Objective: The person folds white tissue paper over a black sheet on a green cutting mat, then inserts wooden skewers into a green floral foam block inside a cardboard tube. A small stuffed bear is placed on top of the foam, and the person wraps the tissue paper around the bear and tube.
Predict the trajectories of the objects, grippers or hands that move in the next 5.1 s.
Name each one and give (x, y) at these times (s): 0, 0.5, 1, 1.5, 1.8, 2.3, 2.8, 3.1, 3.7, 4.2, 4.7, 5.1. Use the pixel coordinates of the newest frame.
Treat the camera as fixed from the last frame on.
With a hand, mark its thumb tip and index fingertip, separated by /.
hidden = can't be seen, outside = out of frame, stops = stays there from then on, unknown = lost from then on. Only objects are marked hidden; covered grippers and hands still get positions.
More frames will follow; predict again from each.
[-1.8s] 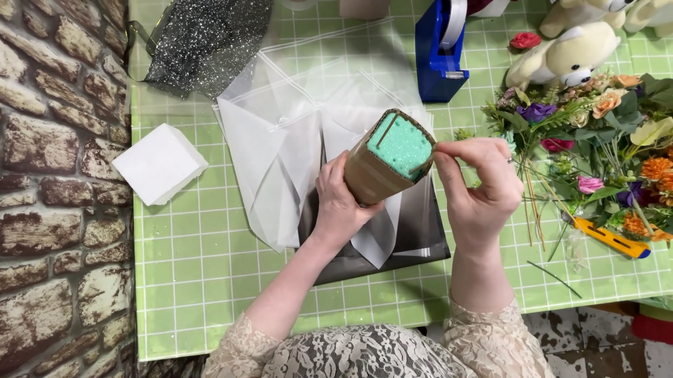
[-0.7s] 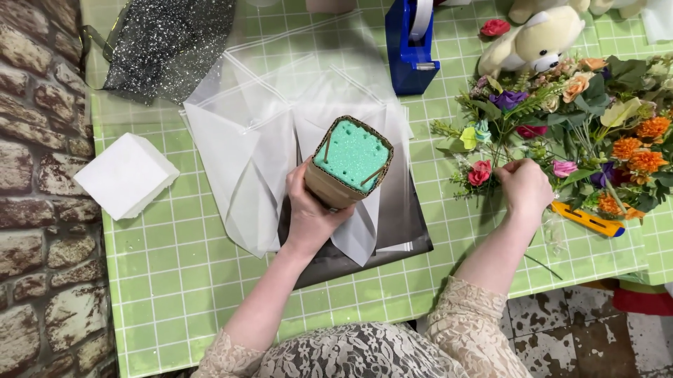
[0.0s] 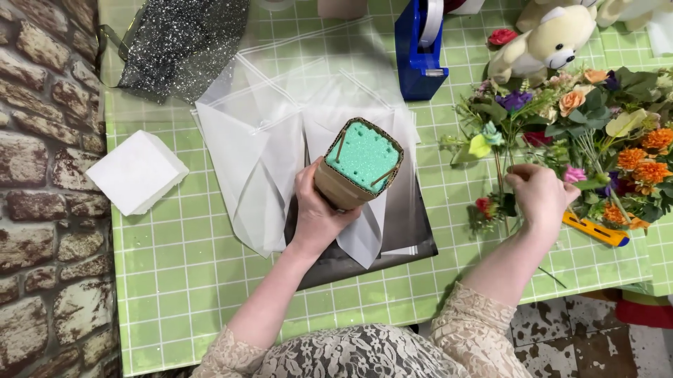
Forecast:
wooden skewer: hidden hidden (498, 165) (496, 164) (498, 166) (582, 120) (530, 86) (504, 61) (427, 88) (402, 105) (408, 107) (444, 92)
purple and pink flower sprig: (500, 121) (496, 112) (486, 83) (471, 84) stops
small red flower sprig: (486, 210) (473, 198) stops
right hand: (507, 174)/(508, 172) (492, 180)/(485, 161) (524, 151)/(520, 138) (493, 156)/(497, 161) (489, 158)/(498, 161) (596, 111)/(606, 106) (641, 53)/(614, 36) (530, 35)/(555, 32) (428, 89)/(443, 79) (389, 116)/(396, 106) (399, 110)/(402, 106) (516, 54)/(527, 55)

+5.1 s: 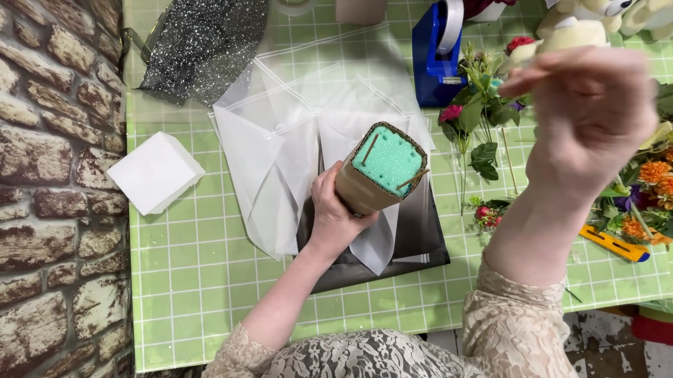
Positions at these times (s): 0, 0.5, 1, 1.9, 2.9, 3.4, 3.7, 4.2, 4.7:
cardboard tube with green foam: (382, 169) (383, 169) (382, 169) (385, 165) (349, 197) (316, 208) stops
wooden skewer: (463, 103) (518, 82) (482, 91) (429, 114) (373, 109) (324, 122) (329, 122) stops
cream teddy bear: (560, 39) (560, 39) (560, 39) (560, 39) (560, 39) (564, 45) (536, 37) (549, 40) (584, 26)
left hand: (377, 209)/(333, 169) (379, 210)/(335, 167) (378, 207)/(335, 169) (381, 204)/(341, 163) (357, 219)/(327, 159) (324, 225)/(298, 179) stops
right hand: (539, 68)/(552, 70) (426, 104)/(421, 132) (529, 66)/(565, 33) (412, 125)/(413, 108) (519, 85)/(519, 66) (542, 80)/(600, 45) (523, 76)/(550, 48) (557, 69)/(564, 56) (587, 64)/(583, 58)

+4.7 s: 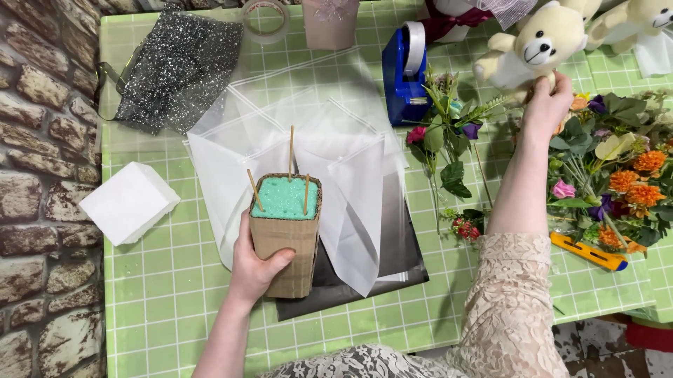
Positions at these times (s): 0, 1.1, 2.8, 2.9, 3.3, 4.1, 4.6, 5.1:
cardboard tube with green foam: (286, 233) (290, 232) (285, 239) (287, 241) (280, 250) (289, 233) (281, 237) (271, 226)
wooden skewer: (291, 153) (297, 152) (290, 165) (292, 165) (287, 171) (295, 159) (285, 166) (258, 157)
cream teddy bear: (531, 49) (508, 72) (509, 75) (509, 75) (509, 75) (543, 28) (542, 42) (542, 42)
cream teddy bear: (578, 11) (578, 11) hidden hidden (449, 149) (490, 140) stops
left hand: (292, 251)/(268, 206) (297, 252)/(269, 200) (292, 268)/(263, 210) (293, 271)/(264, 211) (287, 282)/(260, 219) (296, 260)/(264, 203) (288, 269)/(259, 210) (295, 268)/(265, 225)

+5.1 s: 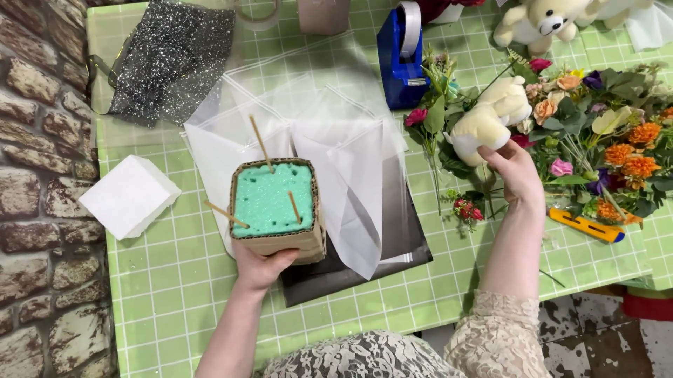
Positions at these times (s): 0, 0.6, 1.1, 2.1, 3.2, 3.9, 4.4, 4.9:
cardboard tube with green foam: (278, 212) (279, 161) (334, 168) (337, 163) (338, 173) (339, 183) (330, 183) (334, 185)
wooden skewer: (261, 143) (255, 94) (342, 120) (350, 113) hidden hidden hidden hidden
cream teddy bear: (490, 120) (535, 93) (473, 67) (419, 83) (372, 90) (365, 104) (346, 110) (343, 121)
left hand: (303, 252)/(271, 211) (303, 200)/(244, 155) (342, 208)/(297, 149) (344, 204)/(299, 145) (343, 201)/(299, 145) (347, 204)/(294, 142) (355, 189)/(287, 138) (360, 187)/(300, 137)
right hand: (475, 148)/(491, 137) (499, 128)/(510, 120) (432, 142)/(476, 83) (400, 130)/(399, 81) (364, 139)/(391, 122) (374, 162)/(388, 137) (381, 166)/(403, 130) (361, 175)/(375, 168)

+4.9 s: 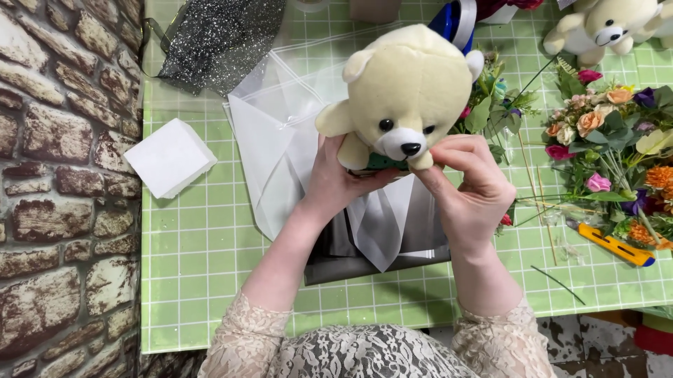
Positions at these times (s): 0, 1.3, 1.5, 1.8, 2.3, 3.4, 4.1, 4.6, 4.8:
cardboard tube with green foam: (381, 166) (380, 161) (378, 161) (375, 165) (378, 165) (358, 194) (363, 193) (354, 197) (356, 202)
cream teddy bear: (400, 103) (408, 83) (405, 83) (409, 84) (423, 88) (331, 101) (345, 108) (329, 97) (316, 77)
left hand: (404, 172)/(357, 113) (391, 163)/(345, 113) (394, 162)/(346, 116) (393, 168)/(352, 120) (393, 172)/(363, 123) (357, 181)/(305, 118) (347, 176)/(315, 117) (330, 165)/(316, 111) (331, 153)/(322, 103)
right hand: (415, 158)/(430, 152) (425, 150)/(452, 116) (436, 155)/(461, 136) (393, 138)/(385, 129) (409, 142)/(394, 130) (416, 141)/(417, 124) (404, 128)/(406, 125) (394, 153)/(408, 98) (363, 217)/(388, 104)

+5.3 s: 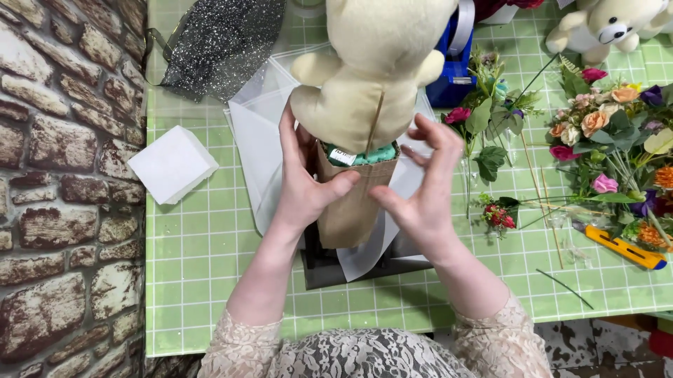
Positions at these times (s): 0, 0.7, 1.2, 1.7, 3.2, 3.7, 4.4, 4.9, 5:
cardboard tube with green foam: (352, 196) (349, 210) (337, 232) (335, 239) (335, 255) stops
wooden skewer: (374, 124) (377, 138) (347, 148) (372, 157) hidden hidden hidden hidden hidden
cream teddy bear: (370, 73) (386, 83) (364, 112) (380, 123) (376, 155) stops
folded white tissue paper: (268, 158) (268, 158) (268, 158) (283, 169) (301, 165) stops
left hand: (361, 180)/(296, 97) (359, 182)/(300, 99) (369, 182)/(323, 108) (380, 187)/(360, 126) (379, 197)/(370, 156) stops
right hand: (362, 189)/(421, 115) (387, 157)/(419, 116) (375, 169)/(386, 142) (392, 154)/(413, 114) (418, 119)/(419, 96) (456, 67)/(458, 75) (466, 101)/(468, 105) (449, 107)/(448, 113) (448, 108)/(447, 114)

